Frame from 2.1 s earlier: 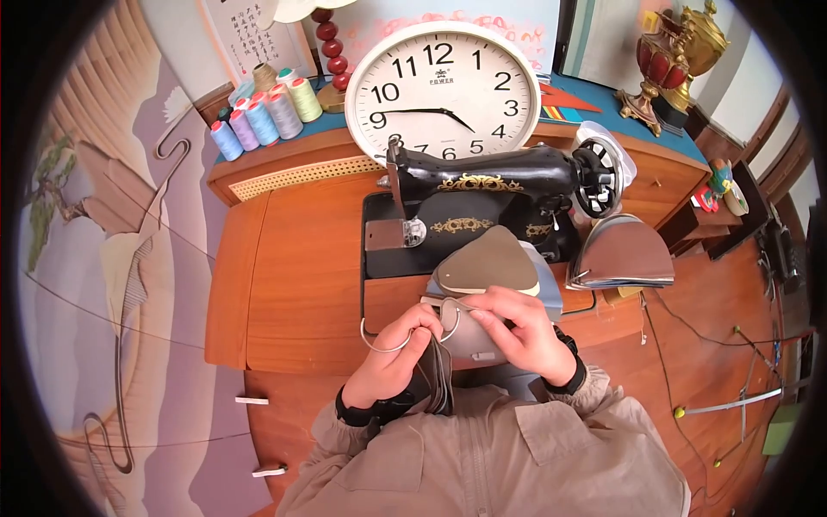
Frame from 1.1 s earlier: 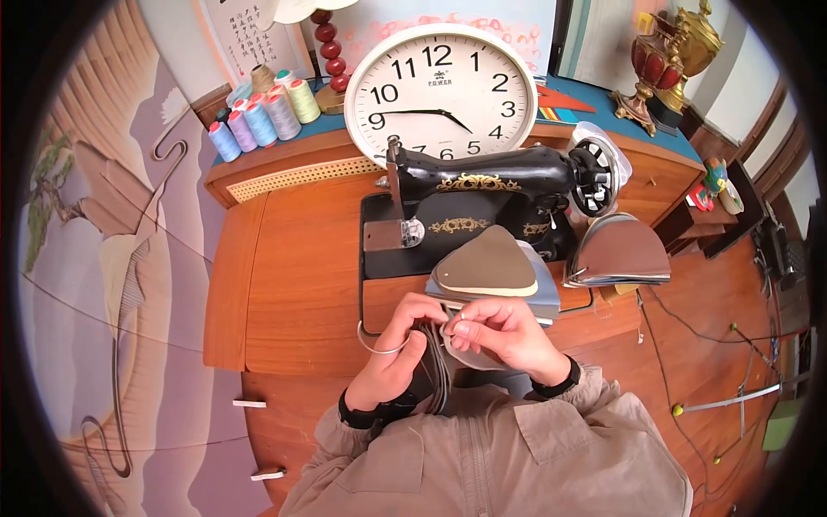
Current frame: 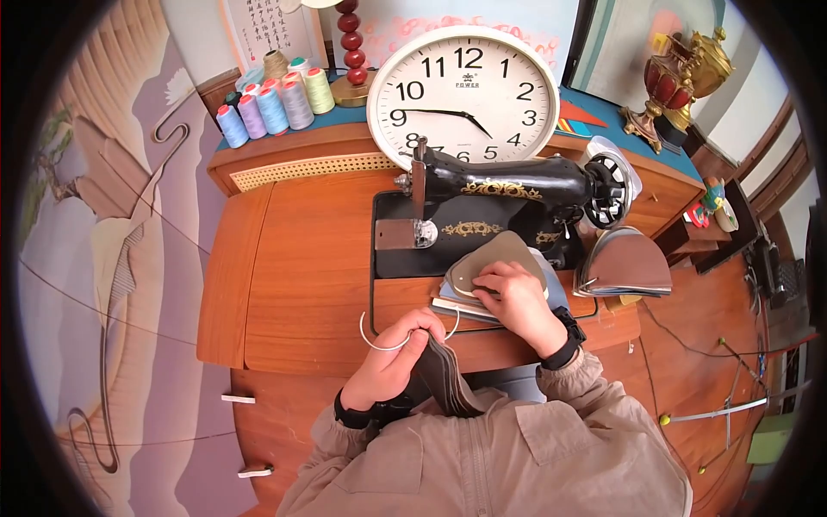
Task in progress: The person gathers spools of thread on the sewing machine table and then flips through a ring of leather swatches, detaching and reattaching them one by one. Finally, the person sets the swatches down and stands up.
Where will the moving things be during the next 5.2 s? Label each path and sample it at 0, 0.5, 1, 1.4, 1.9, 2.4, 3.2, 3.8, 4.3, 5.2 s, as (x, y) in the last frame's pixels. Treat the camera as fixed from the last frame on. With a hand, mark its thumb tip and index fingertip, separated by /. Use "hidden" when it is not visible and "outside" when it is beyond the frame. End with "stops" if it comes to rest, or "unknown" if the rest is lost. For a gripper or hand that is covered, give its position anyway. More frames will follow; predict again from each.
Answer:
metal ring of leather swatches: (439, 370) (454, 371) (478, 365) (481, 361) (476, 364) (440, 378) (447, 380) (476, 370) (480, 368) (444, 374)
olive brown leather swatch: (496, 258) (499, 259) (507, 334) (504, 346) hidden hidden hidden hidden hidden hidden
cream triangular leather swatch: hidden (512, 272) (512, 272) (512, 272) (512, 272) (506, 267) (501, 266) (513, 327) (521, 347) hidden
left hand: (425, 332)/(437, 339) (445, 335)/(453, 342) (473, 331)/(479, 339) (468, 328)/(476, 335) (467, 338)/(483, 327) (428, 343)/(447, 346) (436, 340)/(453, 348) (468, 327)/(476, 339) (470, 325)/(482, 335) (425, 332)/(444, 343)
right hand: (483, 292)/(483, 285) (492, 281)/(493, 275) (517, 316)/(503, 303) (526, 328)/(513, 323) (491, 338)/(485, 335) (476, 300)/(475, 280) (494, 285)/(493, 284) (515, 323)/(509, 310) (521, 344)/(518, 341) (476, 299)/(472, 285)

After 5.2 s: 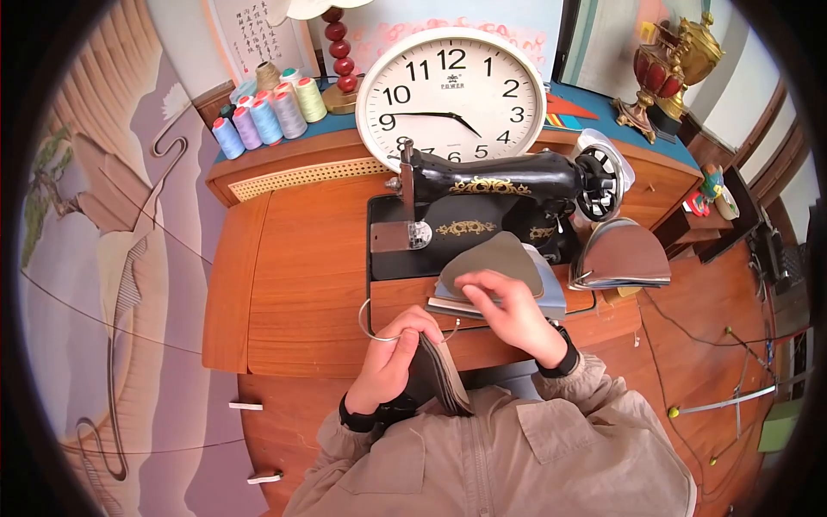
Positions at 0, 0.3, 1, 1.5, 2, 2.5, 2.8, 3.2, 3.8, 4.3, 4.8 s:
metal ring of leather swatches: (435, 370) (423, 369) (444, 371) (462, 360) (479, 361) (466, 365) (448, 371) (437, 370) (453, 365) (472, 361) (453, 371)
dark olive grey leather swatch: (495, 261) (489, 261) (494, 263) (513, 338) (519, 357) hidden hidden hidden hidden hidden hidden
tan brown leather swatch: hidden hidden hidden (502, 269) (502, 269) (502, 269) (502, 269) (498, 262) (484, 336) (486, 348) hidden
left hand: (414, 329)/(436, 340) (400, 326)/(424, 339) (427, 330)/(446, 342) (443, 313)/(458, 323) (466, 322)/(476, 327) (449, 334)/(467, 336) (421, 328)/(443, 336) (411, 325)/(433, 335) (432, 316)/(452, 328) (451, 321)/(468, 328) (437, 330)/(454, 339)
right hand: (467, 296)/(464, 283) (470, 302)/(469, 279) (480, 286)/(477, 280) (503, 318)/(494, 308) (495, 332)/(488, 329) (483, 334)/(476, 331) (474, 305)/(467, 291) (476, 297)/(475, 289) (498, 317)/(488, 307) (493, 331)/(487, 326) (482, 302)/(475, 298)

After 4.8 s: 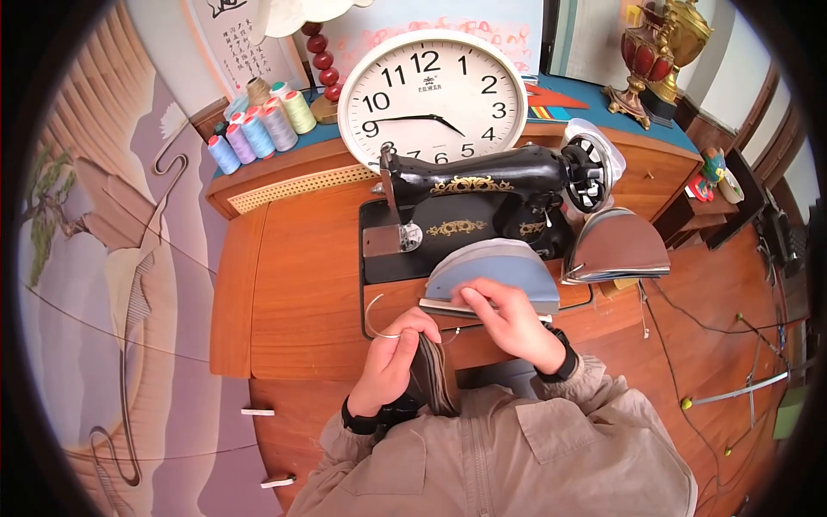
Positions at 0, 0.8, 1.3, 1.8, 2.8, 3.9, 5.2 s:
metal ring of leather swatches: (432, 370) (407, 369) (423, 361) (434, 357) (417, 344) (463, 348) (421, 376)
blue leather swatch: (498, 271) (502, 272) (456, 329) (476, 323) (465, 330) (495, 344) (454, 377)
left hand: (412, 330)/(434, 339) (385, 327)/(409, 335) (399, 315)/(424, 323) (405, 307)/(428, 314) (385, 305)/(410, 303) (450, 338)/(441, 335) (421, 382)/(436, 349)
right hand: (464, 301)/(458, 297) (463, 284)/(460, 279) (464, 321)/(457, 309) (471, 331)/(460, 313) (448, 316)/(449, 315) (486, 317)/(486, 311) (446, 346)/(444, 350)

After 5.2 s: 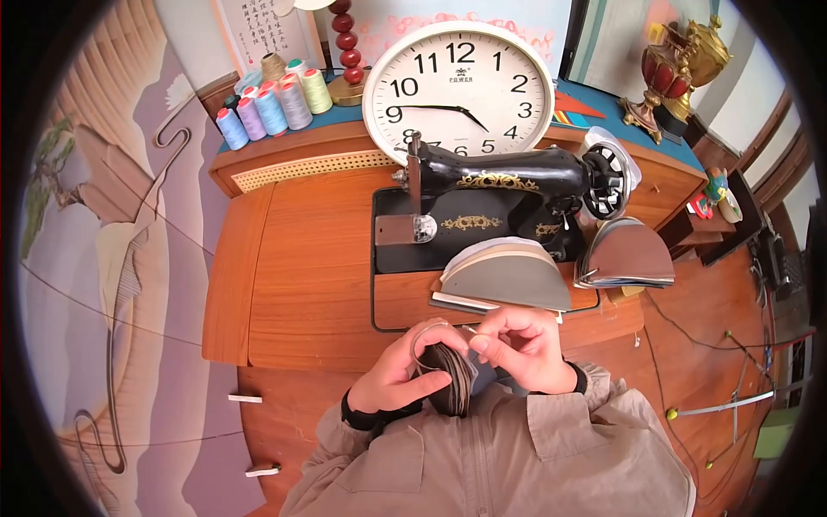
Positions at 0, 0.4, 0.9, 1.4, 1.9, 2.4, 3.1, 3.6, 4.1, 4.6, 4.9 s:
metal ring of leather swatches: (450, 372) (458, 363) (457, 359) (445, 366) (437, 372) (453, 361) (450, 362) (442, 374) (425, 377) (407, 368) (427, 370)
grey half-round leather swatch: (505, 280) (505, 280) (519, 274) (520, 274) (476, 329) (482, 335) (475, 356) (475, 373) (457, 375) hidden hidden
left hand: (448, 379)/(466, 345) (444, 343)/(457, 334) (427, 323)/(443, 322) (422, 334)/(438, 331) (427, 335)/(443, 334) (440, 320)/(453, 321) (429, 316)/(447, 320) (413, 342)/(453, 329) (378, 331)/(418, 327) (354, 310)/(393, 304) (367, 311)/(409, 308)
right hand: (477, 343)/(474, 346) (483, 321)/(476, 323) (475, 302)/(475, 288) (477, 287)/(475, 281) (480, 320)/(467, 315) (492, 328)/(494, 310) (483, 352)/(489, 342) (468, 345)/(465, 339) (452, 359)/(458, 348) (455, 406)/(450, 392) (477, 301)/(477, 287)

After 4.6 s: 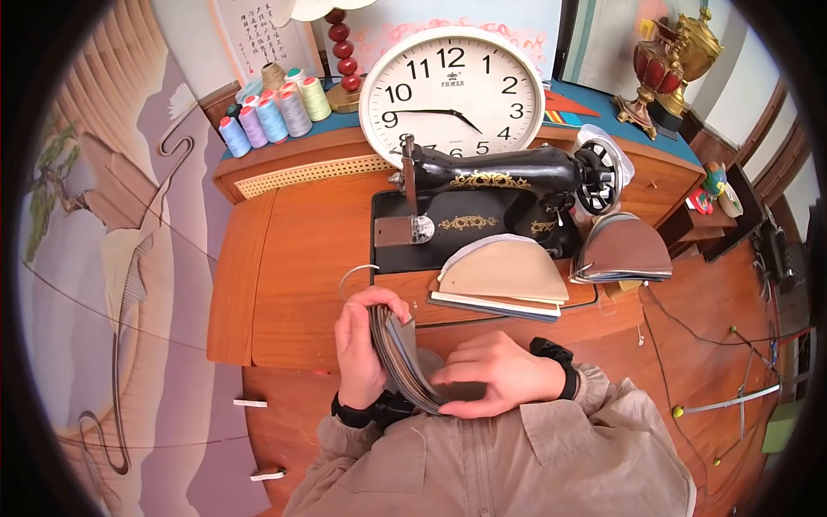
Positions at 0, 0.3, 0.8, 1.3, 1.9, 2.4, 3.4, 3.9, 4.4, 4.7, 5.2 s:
metal ring of leather swatches: (402, 359) (422, 361) (448, 354) (452, 357) (434, 361) (427, 362) (483, 362) (481, 356) (440, 370) (420, 363) (423, 359)
beige half-round leather swatch: (503, 271) (510, 266) (472, 309) (479, 337) (470, 339) (467, 357) (505, 366) (502, 359) (473, 373) (454, 361) (457, 359)
left hand: (350, 303)/(389, 298) (362, 304)/(404, 301) (415, 297)/(443, 294) (422, 297)/(448, 286) (402, 300)/(431, 287) (385, 301)/(419, 287) (439, 336)/(476, 327) (441, 376)/(455, 319) (416, 364)/(455, 345) (389, 327)/(428, 340) (385, 315)/(425, 331)
right hand: (450, 398)/(445, 384) (473, 297)/(473, 284) (494, 301)/(487, 299) (495, 318)/(484, 301) (471, 321)/(464, 306) (449, 345)/(450, 325) (505, 332)/(504, 330) (502, 320)/(500, 316) (460, 321)/(457, 321) (456, 280)/(453, 276) (470, 284)/(466, 277)

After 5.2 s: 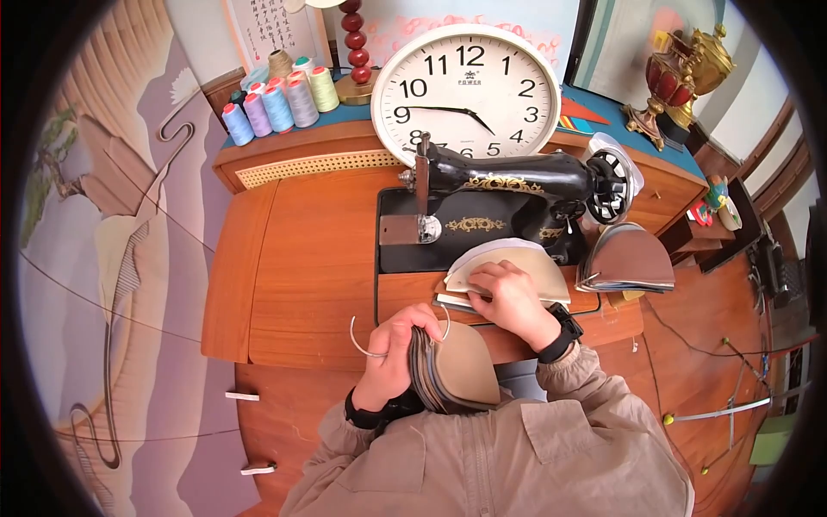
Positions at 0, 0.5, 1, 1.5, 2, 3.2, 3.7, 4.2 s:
metal ring of leather swatches: (435, 367) (469, 366) (485, 369) (475, 370) (454, 371) (433, 365) (458, 363) (486, 365)
beige half-round leather swatch: (467, 366) (501, 372) hidden hidden hidden hidden hidden hidden
khaki half-round leather swatch: (514, 268) (489, 326) (510, 348) (497, 362) (488, 374) (475, 378) (493, 370) (512, 370)
cream half-round leather swatch: hidden (513, 283) (513, 283) (513, 283) (513, 283) (513, 283) (475, 297) (508, 322)
left hand: (398, 321)/(437, 337) (446, 320)/(470, 340) (469, 324)/(487, 346) (440, 321)/(464, 321) (426, 346)/(455, 328) (397, 323)/(429, 344) (430, 320)/(456, 338) (467, 318)/(474, 301)
right hand: (479, 289)/(474, 281) (499, 308)/(490, 300) (511, 321)/(504, 327) (493, 355)/(494, 353) (475, 342)/(472, 336) (470, 304)/(470, 299) (498, 292)/(492, 289) (519, 313)/(510, 307)

